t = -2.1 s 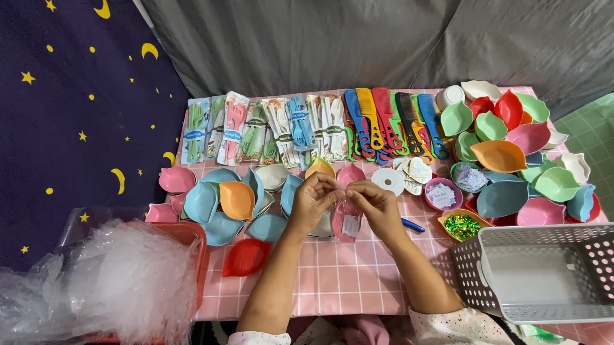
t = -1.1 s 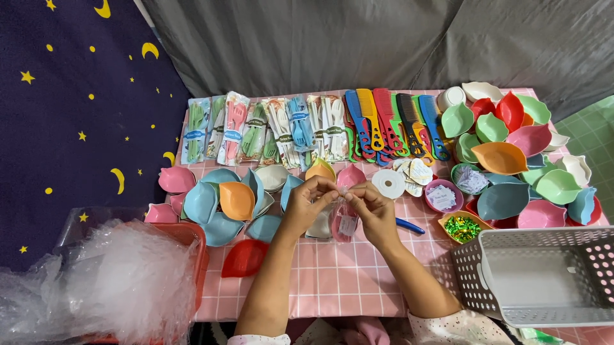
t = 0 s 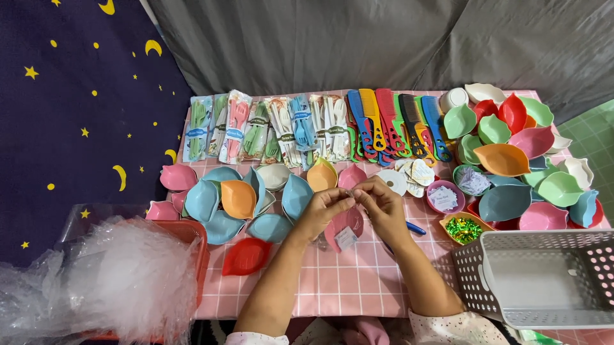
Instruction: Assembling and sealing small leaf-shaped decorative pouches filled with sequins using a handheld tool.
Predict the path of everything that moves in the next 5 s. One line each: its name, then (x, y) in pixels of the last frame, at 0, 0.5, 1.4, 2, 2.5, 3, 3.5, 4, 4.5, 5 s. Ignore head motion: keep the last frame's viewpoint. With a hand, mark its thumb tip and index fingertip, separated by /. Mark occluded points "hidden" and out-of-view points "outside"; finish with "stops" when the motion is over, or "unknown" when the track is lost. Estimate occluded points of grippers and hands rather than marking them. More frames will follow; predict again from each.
pink leaf dish in clear plastic pouch: (343, 228) (348, 226) (335, 202) (351, 206) (351, 204) (340, 218) (342, 219) (346, 217) (348, 222) (344, 212)
left hand: (359, 198)/(360, 197) (352, 193)/(355, 193) (317, 175)/(315, 173) (346, 191)/(341, 193) (338, 186)/(339, 187) (340, 185)/(336, 177) (355, 193)/(354, 188) (353, 193)/(353, 187) (356, 195)/(357, 188) (344, 188)/(343, 186)
right hand: (354, 192)/(350, 192) (352, 190)/(350, 182) (351, 206)/(353, 195) (341, 197)/(348, 198) (342, 197)/(349, 198) (353, 188)/(350, 190) (359, 186)/(356, 188) (360, 187)/(358, 191) (362, 186)/(359, 189) (354, 192)/(353, 189)

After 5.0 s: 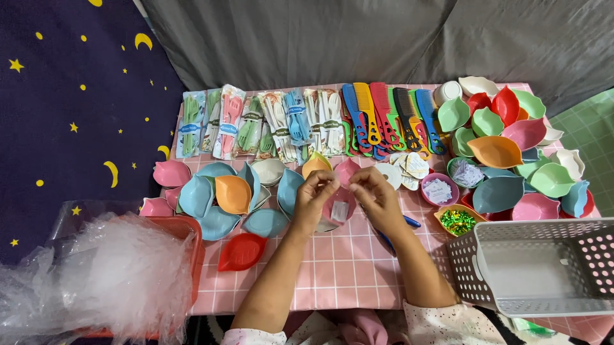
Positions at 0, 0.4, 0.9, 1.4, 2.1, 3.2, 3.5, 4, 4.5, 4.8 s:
pink leaf dish in clear plastic pouch: (339, 205) (335, 207) (336, 198) (343, 199) (345, 199) (343, 211) (345, 222) (345, 218) (344, 211) (344, 216)
left hand: (338, 181)/(337, 179) (333, 177)/(331, 176) (327, 174)/(325, 181) (336, 182)/(332, 186) (337, 180)/(337, 183) (346, 188)/(347, 181) (360, 199)/(359, 193) (355, 192)/(356, 188) (351, 189)/(350, 189) (348, 188)/(349, 188)
right hand: (349, 185)/(348, 182) (341, 191)/(340, 188) (323, 207)/(336, 181) (334, 190)/(342, 191) (337, 189)/(341, 190) (348, 182)/(347, 183) (363, 174)/(361, 176) (353, 185)/(354, 191) (356, 183)/(356, 188) (358, 181)/(350, 175)

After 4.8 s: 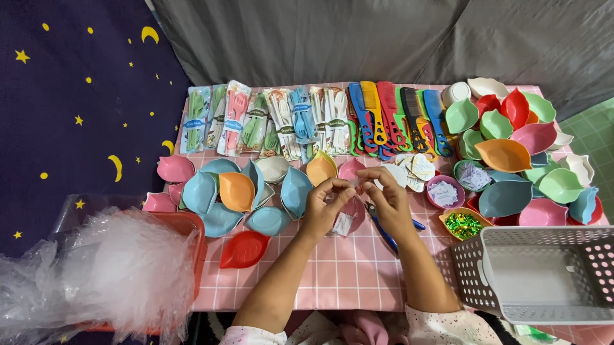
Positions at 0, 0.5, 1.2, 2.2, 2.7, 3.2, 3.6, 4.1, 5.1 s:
pink leaf dish in clear plastic pouch: (348, 217) (349, 218) (347, 217) (355, 199) (356, 198) (350, 200) (349, 202) (348, 215) (351, 221)
left hand: (354, 189)/(354, 189) (357, 190)/(357, 189) (355, 189)/(354, 187) (347, 184)/(342, 185) (342, 180)/(343, 180) (343, 181)/(342, 179) (341, 181)/(339, 182) (345, 181)/(345, 178) (362, 195)/(360, 188)
right hand: (364, 182)/(356, 176) (357, 186)/(353, 185) (360, 185)/(360, 189) (349, 189)/(353, 189) (348, 187)/(353, 187) (341, 191)/(346, 192) (340, 193)/(347, 193) (345, 191)/(346, 185) (357, 185)/(354, 182)

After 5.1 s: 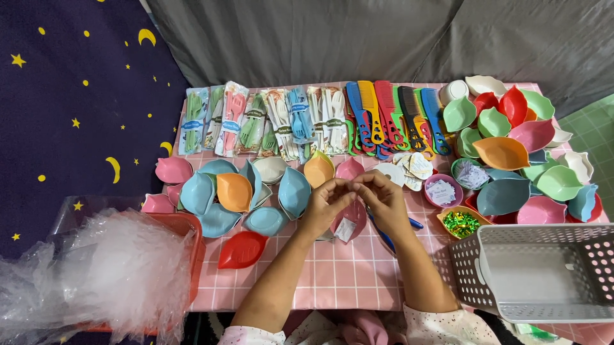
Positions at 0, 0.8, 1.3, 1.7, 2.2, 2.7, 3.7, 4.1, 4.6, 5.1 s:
pink leaf dish in clear plastic pouch: (348, 220) (346, 220) (340, 226) (339, 228) (340, 226) (342, 216) (342, 209) (343, 210) (347, 213) (348, 211)
left hand: (359, 195)/(357, 187) (353, 190)/(353, 189) (351, 194)/(353, 195) (349, 191)/(355, 195) (350, 192)/(352, 189) (344, 192)/(342, 188) (347, 193)/(345, 190) (345, 191)/(342, 189) (344, 189)/(344, 188) (342, 185)/(342, 186)

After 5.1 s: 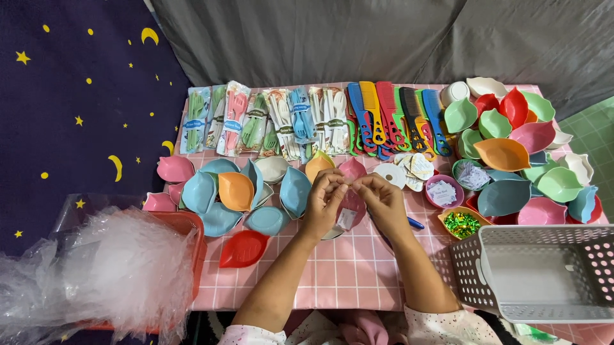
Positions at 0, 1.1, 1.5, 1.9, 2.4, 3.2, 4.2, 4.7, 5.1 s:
pink leaf dish in clear plastic pouch: (349, 211) (354, 215) (356, 208) (353, 200) (352, 202) (349, 213) (347, 196) (345, 201) (342, 201)
left hand: (344, 185)/(344, 185) (350, 187)/(350, 182) (342, 184)/(341, 183) (346, 184)/(344, 185) (344, 183)/(345, 182) (333, 175)/(333, 176) (351, 202)/(350, 201) (352, 198)/(352, 196) (353, 196)/(352, 189)
right hand: (352, 186)/(349, 186) (355, 186)/(354, 190) (345, 189)/(351, 189) (344, 186)/(349, 189) (344, 188)/(351, 192) (351, 196)/(350, 194) (357, 209)/(358, 207) (354, 203)/(357, 198) (356, 196)/(356, 193)

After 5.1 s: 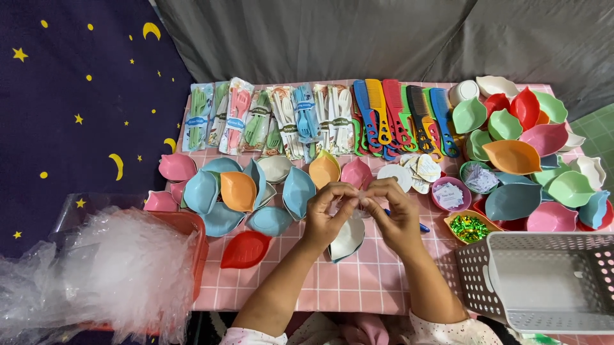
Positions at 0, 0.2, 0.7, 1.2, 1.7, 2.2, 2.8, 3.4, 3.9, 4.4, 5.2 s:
pink leaf dish in clear plastic pouch: (347, 204) (344, 204) (346, 205) (350, 213) (349, 228) (353, 215) (356, 207) (337, 202) (325, 205) (334, 211) (610, 255)
left hand: (359, 199)/(357, 192) (355, 197)/(355, 192) (350, 196)/(356, 194) (337, 192)/(340, 185) (347, 190)/(350, 191) (348, 188)/(345, 194) (347, 186)/(346, 194) (308, 170)/(310, 175) (290, 168)/(296, 177) (313, 174)/(315, 180) (330, 193)/(342, 192)
right hand: (362, 199)/(362, 196) (359, 198)/(359, 197) (359, 198)/(358, 196) (365, 192)/(362, 192) (363, 190)/(354, 192) (346, 194)/(355, 200) (350, 194)/(356, 200) (369, 194)/(366, 183) (349, 204)/(344, 199) (354, 208)/(352, 192) outside

